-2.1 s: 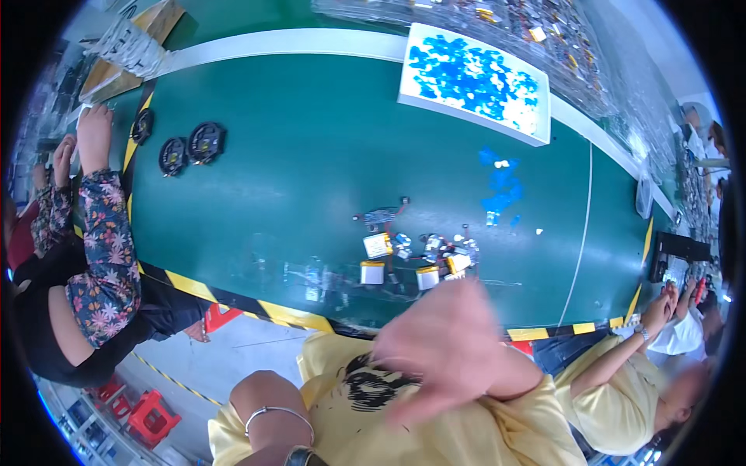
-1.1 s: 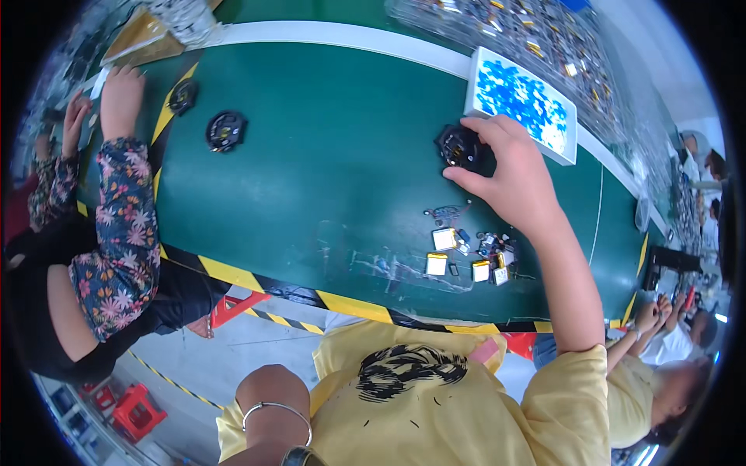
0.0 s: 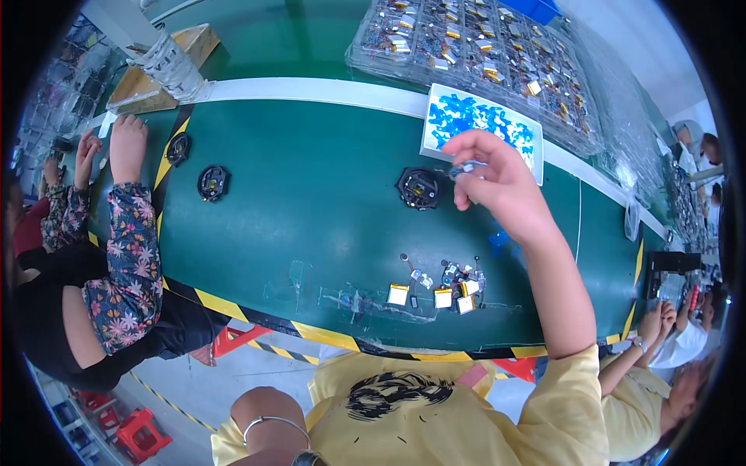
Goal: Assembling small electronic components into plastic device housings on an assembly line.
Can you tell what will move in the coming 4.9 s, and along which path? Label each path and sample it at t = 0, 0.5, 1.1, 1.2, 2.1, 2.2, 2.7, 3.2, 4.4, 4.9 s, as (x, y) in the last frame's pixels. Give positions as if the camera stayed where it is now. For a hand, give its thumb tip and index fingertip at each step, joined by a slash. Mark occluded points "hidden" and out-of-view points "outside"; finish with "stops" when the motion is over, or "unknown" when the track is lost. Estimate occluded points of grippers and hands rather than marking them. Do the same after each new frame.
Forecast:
black round plastic housing: (418, 188) (418, 188) (418, 188) (418, 188) (418, 188) (418, 188) (431, 257) (445, 233) (430, 221) (430, 221)
battery with wired circuit board: (465, 170) (451, 236) (460, 207) (460, 206) (455, 207) (449, 211) (478, 245) hidden hidden (474, 244)
smartphone in clear case: (309, 460) (311, 451) (318, 450) (317, 448) (305, 437) (306, 440) (316, 437) (319, 434) (316, 422) (311, 427)
right hand: (465, 185)/(449, 160) (447, 246)/(435, 228) (446, 219)/(442, 210) (445, 216)/(443, 213) (447, 212)/(443, 203) (437, 220)/(434, 212) (464, 248)/(464, 242) (476, 237)/(472, 237) (464, 236)/(455, 222) (459, 233)/(446, 219)

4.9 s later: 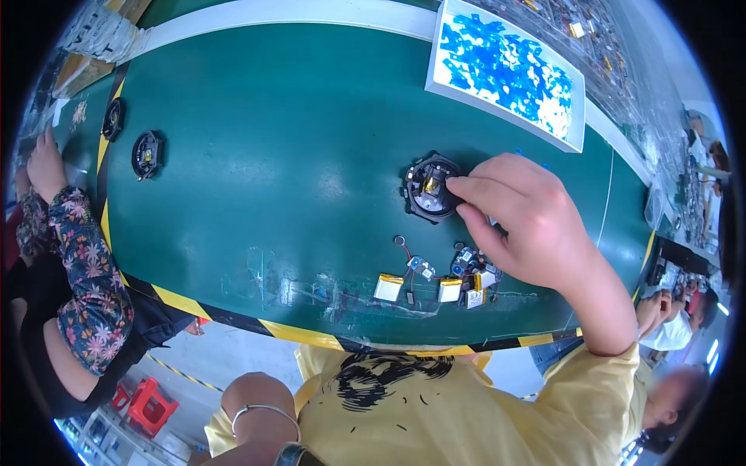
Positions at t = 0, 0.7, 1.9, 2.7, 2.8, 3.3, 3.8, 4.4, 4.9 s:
battery with wired circuit board: (494, 223) (486, 207) hidden hidden hidden (467, 215) (485, 211) hidden hidden
smartphone in clear case: (297, 456) outside outside (353, 318) (356, 316) outside outside outside outside
right hand: (476, 205)/(460, 187) (481, 195)/(465, 184) (476, 210)/(456, 184) (462, 166)/(482, 168) (461, 169)/(481, 171) (456, 172)/(480, 165) (477, 179)/(483, 173) (476, 203)/(469, 194) (463, 193)/(469, 191)

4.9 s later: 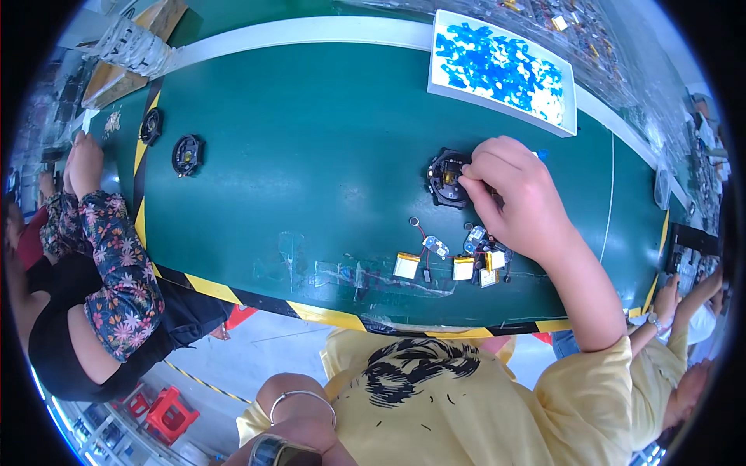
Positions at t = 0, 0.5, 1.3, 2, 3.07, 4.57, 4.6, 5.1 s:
black round plastic housing: (451, 178) (471, 186) (476, 204) (471, 209) (447, 211) (447, 211) (447, 211) (461, 184)
battery with wired circuit board: hidden (509, 183) hidden hidden (495, 190) (534, 272) (534, 272) (480, 159)
smartphone in clear case: (283, 452) (305, 461) (316, 459) outside (322, 445) hidden hidden hidden
left hand: outside (259, 462)/outside outside unknown
right hand: (472, 181)/(476, 177) (486, 177)/(492, 162) (488, 197)/(480, 186) (477, 200)/(467, 198) (488, 227)/(489, 215) outside outside outside

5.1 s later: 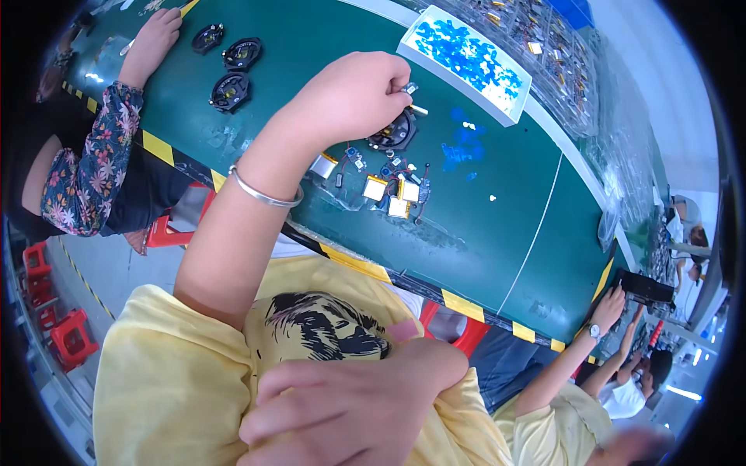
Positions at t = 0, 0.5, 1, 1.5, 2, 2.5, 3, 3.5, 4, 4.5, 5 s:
black round plastic housing: (393, 127) (404, 162) (464, 157) (503, 237) (448, 203) (427, 210) (448, 220) (415, 212) (408, 215) (406, 210) (408, 208)
battery with wired circuit board: (411, 98) (450, 146) (526, 153) (553, 220) (505, 183) (479, 193) (468, 172) (435, 164) (425, 162) (425, 159) (423, 156)
left hand: (401, 101)/(387, 101) (443, 136)/(429, 146) (516, 147)/(494, 151) (551, 215)/(523, 217) (495, 192)/(473, 186) (467, 204)/(451, 211) (482, 186)/(475, 200) (451, 186)/(446, 186) (442, 183)/(437, 183) (441, 179)/(433, 184) (440, 175)/(434, 179)
right hand: outside outside outside outside (476, 210)/(488, 198) (489, 208)/(495, 199) (480, 214)/(487, 206) (465, 208)/(476, 198) (454, 216)/(455, 174) (495, 208)/(512, 175) (487, 218)/(485, 179)

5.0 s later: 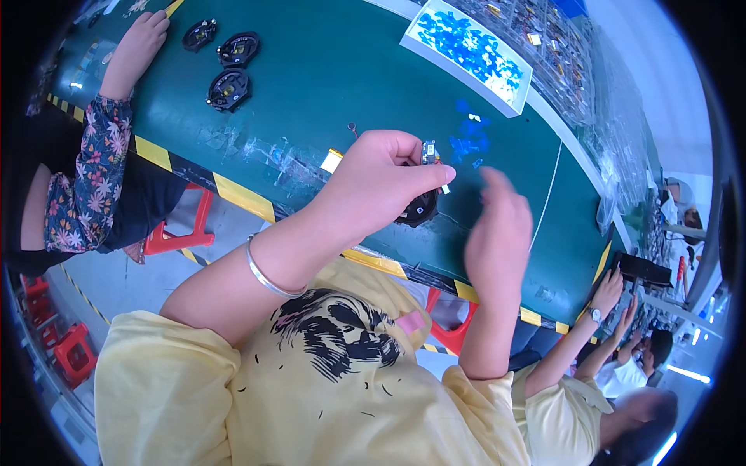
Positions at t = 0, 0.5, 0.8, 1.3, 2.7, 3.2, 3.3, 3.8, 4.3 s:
black round plastic housing: (416, 206) (427, 207) (428, 209) (426, 210) (444, 180) (454, 185) (454, 184) (455, 191) (545, 260)
battery with wired circuit board: (430, 155) (437, 155) (438, 157) (434, 158) (465, 127) (482, 153) (484, 152) (488, 173) hidden
left hand: (447, 174)/(441, 178) (450, 174)/(446, 178) (450, 173)/(437, 188) (445, 176)/(436, 185) (449, 163)/(460, 150) (448, 179)/(470, 160) (449, 178)/(470, 158) (462, 185)/(468, 172) (434, 193)/(454, 190)
right hand: (491, 211)/(489, 174) (501, 184)/(516, 168) (491, 183)/(509, 172) (486, 184)/(507, 202) (480, 179)/(488, 171) (464, 180)/(473, 172) (472, 178)/(476, 171) (480, 184)/(488, 170) (567, 246)/(580, 241)

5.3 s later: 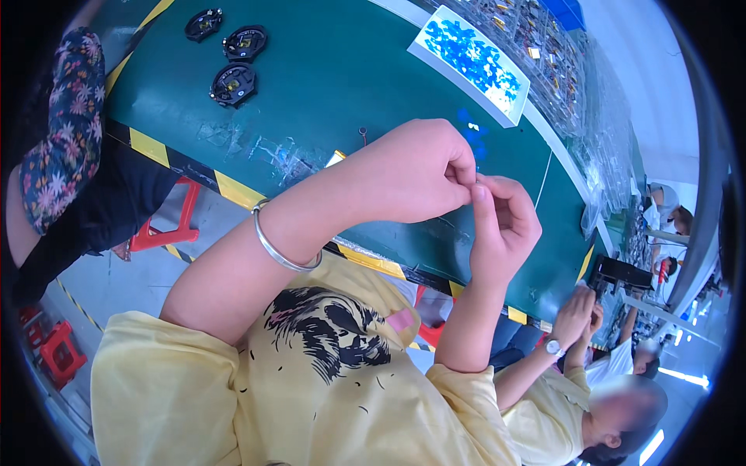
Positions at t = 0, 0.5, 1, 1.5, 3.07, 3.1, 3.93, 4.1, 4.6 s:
black round plastic housing: (233, 84) (233, 84) (233, 84) (262, 95) (421, 188) (420, 185) (441, 174) stops
battery with wired circuit board: (477, 178) (461, 194) (414, 175) (430, 182) (461, 212) (457, 213) (480, 199) (485, 202) (488, 173)
left hand: (469, 196)/(459, 198) (446, 200)/(438, 204) (417, 146)/(418, 170) (255, 96)/(223, 81) (424, 194)/(438, 183) (425, 193)/(438, 183) (435, 178)/(459, 169) (437, 180)/(467, 165) (434, 169)/(460, 149)
right hand: (482, 186)/(479, 183) (465, 197)/(471, 193) (399, 183)/(417, 157) (415, 182)/(425, 173) (437, 201)/(461, 186) (436, 203)/(460, 187) (453, 183)/(459, 161) (463, 182)/(467, 162) (452, 179)/(462, 153)

